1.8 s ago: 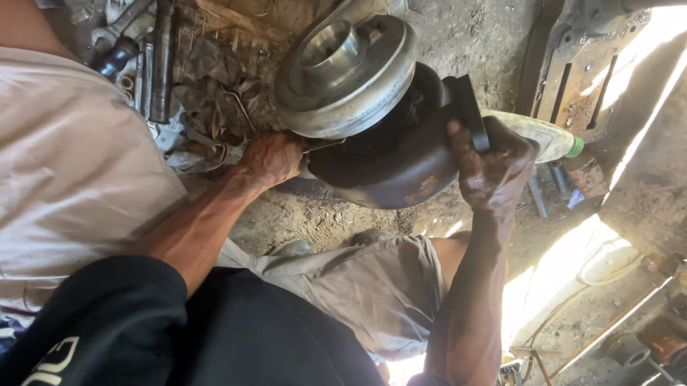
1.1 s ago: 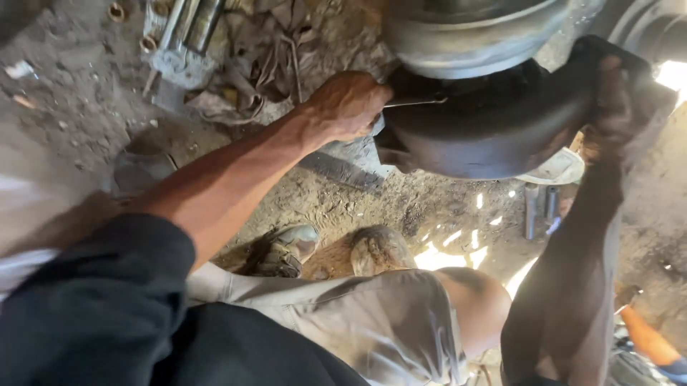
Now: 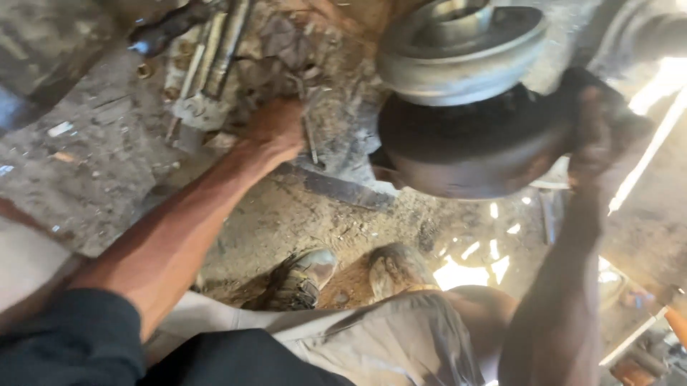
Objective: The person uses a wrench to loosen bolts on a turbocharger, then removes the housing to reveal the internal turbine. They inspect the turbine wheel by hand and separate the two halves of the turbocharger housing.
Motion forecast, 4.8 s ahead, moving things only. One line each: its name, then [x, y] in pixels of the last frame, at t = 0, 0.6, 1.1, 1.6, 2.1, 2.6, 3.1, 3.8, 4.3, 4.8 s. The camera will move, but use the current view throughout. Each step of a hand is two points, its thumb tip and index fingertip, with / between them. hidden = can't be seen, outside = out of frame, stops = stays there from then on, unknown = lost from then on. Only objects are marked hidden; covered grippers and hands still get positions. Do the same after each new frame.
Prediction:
turbocharger: [472, 102] [444, 130] [436, 155] [462, 171] [463, 147] [437, 112] [444, 110] [463, 143] [470, 159] [455, 126]
silver combination wrench: hidden [307, 98] hidden hidden hidden hidden [291, 92] stops
thick steel rod: [229, 48] [229, 48] [229, 48] [229, 48] [229, 48] [229, 48] [247, 24] [651, 37] outside [648, 268]
left hand: [291, 135]/[299, 133] [277, 123]/[275, 123] unknown
right hand: [595, 103]/[631, 100] [526, 173]/[515, 190] [492, 228]/[494, 250] [523, 238]/[506, 234] [557, 144]/[575, 120] [501, 150]/[486, 146] [509, 146]/[469, 154] [536, 174]/[480, 148] [550, 189]/[502, 149] [516, 196]/[494, 164]

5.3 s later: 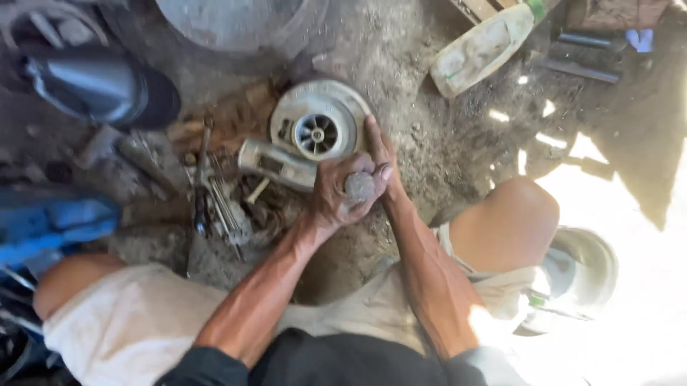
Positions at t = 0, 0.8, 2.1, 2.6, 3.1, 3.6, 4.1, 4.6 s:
turbocharger: [313, 129] [325, 128] [283, 150] [291, 143] [283, 150] [302, 157] [328, 164] [334, 168]
silver combination wrench: [258, 191] hidden hidden [233, 131] [261, 165] [328, 178] [284, 186] [282, 193]
thick steel rod: [359, 187] [242, 82] [254, 158] stops
left hand: [390, 174]/[380, 178] [256, 74]/[257, 96] [227, 178]/[227, 182] [228, 138]/[255, 136] [258, 175]/[275, 185] [302, 186]/[312, 189] [293, 193]/[303, 204] [294, 195]/[298, 207]
right hand: [374, 156]/[376, 113] [354, 120]/[364, 127] [294, 143]/[311, 127] [297, 125]/[352, 100] [295, 139]/[327, 102] [328, 142]/[337, 98] [352, 178]/[354, 173] [357, 171]/[367, 177]

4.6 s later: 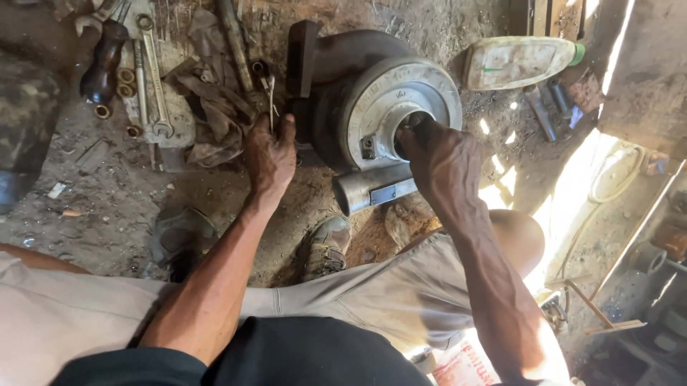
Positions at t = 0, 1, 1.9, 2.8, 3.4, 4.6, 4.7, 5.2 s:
turbocharger: [376, 113] [390, 112] [392, 109] [424, 108] [415, 108] [410, 107] [408, 105] [399, 106]
silver combination wrench: [270, 105] [252, 93] [251, 91] [250, 97] [251, 97] [248, 94] [251, 89] [216, 62]
left hand: [289, 117]/[286, 134] [278, 103]/[283, 119] [279, 98]/[283, 117] [285, 108]/[282, 118] [280, 103]/[283, 121] [276, 103]/[278, 121] [277, 103]/[281, 120] [251, 74]/[256, 88]
right hand: [407, 132]/[413, 144] [413, 135]/[411, 131] [414, 134]/[409, 135] [434, 167]/[446, 149] [426, 137]/[425, 135] [425, 134]/[425, 136] [425, 133]/[424, 135] [420, 133]/[419, 136]

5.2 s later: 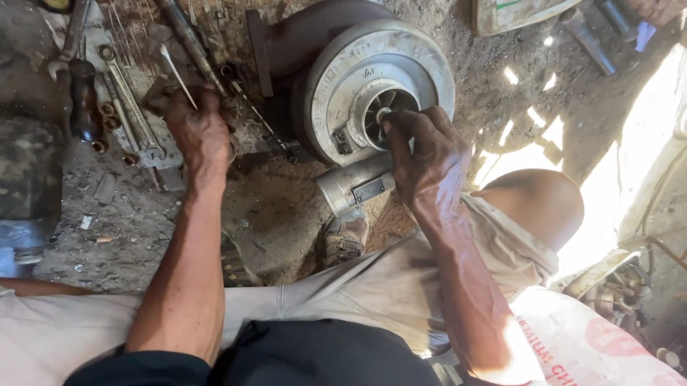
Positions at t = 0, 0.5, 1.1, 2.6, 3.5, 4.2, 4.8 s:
turbocharger: [360, 91] [356, 95] [382, 98] [409, 124] [346, 117] [357, 127] [356, 44]
left hand: [208, 85]/[219, 98] [196, 69]/[189, 64] [384, 119]/[370, 121] [374, 115]/[381, 121] [214, 24]/[213, 16] [233, 94]/[247, 94] [248, 115]/[270, 120]
right hand: [391, 119]/[389, 122] [390, 116]/[391, 122] [484, 86]/[440, 88] [547, 100]/[505, 82] [410, 138]/[451, 113] [412, 169]/[410, 141] [388, 11]/outside

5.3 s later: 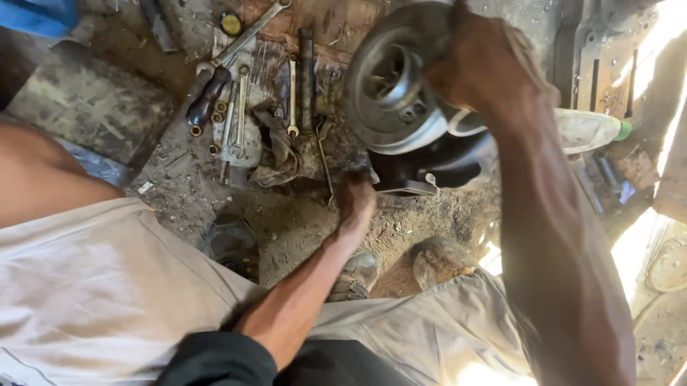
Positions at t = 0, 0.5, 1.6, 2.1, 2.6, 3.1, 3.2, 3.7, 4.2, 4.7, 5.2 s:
turbocharger: [419, 107] [403, 98] [375, 105] [369, 102] [356, 79] [324, 72] [323, 65] [369, 86] [364, 90] [374, 94] [439, 119]
left hand: [356, 163]/[366, 178] [313, 82]/[317, 76] [289, 72]/[297, 72] [296, 74]/[303, 67] [288, 57]/[291, 56] [254, 58]/[260, 62] [248, 41]/[254, 45] [286, 49]/[294, 48] [297, 41]/[310, 39] [280, 61]/[287, 52] [381, 37]/[364, 33]
right hand: [445, 83]/[453, 12] [315, 53]/[325, 35] [467, 72]/[453, 94] [469, 42]/[461, 65] [396, 53]/[424, 59] [392, 108]/[384, 112] [410, 111]/[394, 120] [459, 71]/[461, 80] [436, 121]/[449, 121] [460, 99]/[446, 102] [520, 147]/[476, 129]

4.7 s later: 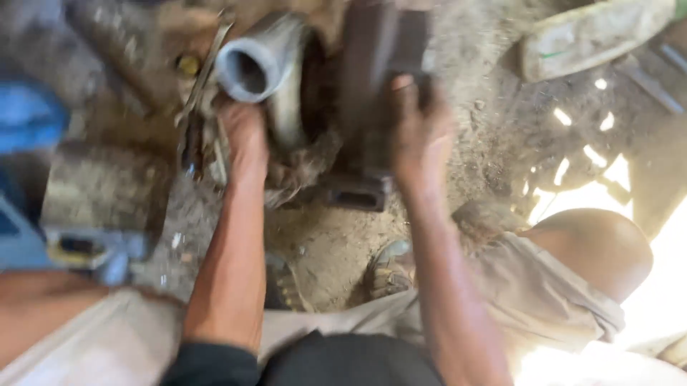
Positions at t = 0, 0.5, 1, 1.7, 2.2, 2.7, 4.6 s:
turbocharger: [333, 96] [405, 101] [365, 108] [358, 112] [363, 107] [355, 112] [335, 72]
left hand: [241, 95]/[245, 84] [300, 47]/[282, 49] [301, 48]/[269, 65] [285, 54]/[266, 68] [288, 56]/[269, 71] [288, 56]/[273, 71] outside
right hand: [405, 80]/[398, 85] [508, 100]/[455, 93] [390, 120]/[394, 80] [372, 120]/[385, 92] [392, 97]/[388, 93] [364, 122]/[379, 99] [365, 26]/[396, 12]

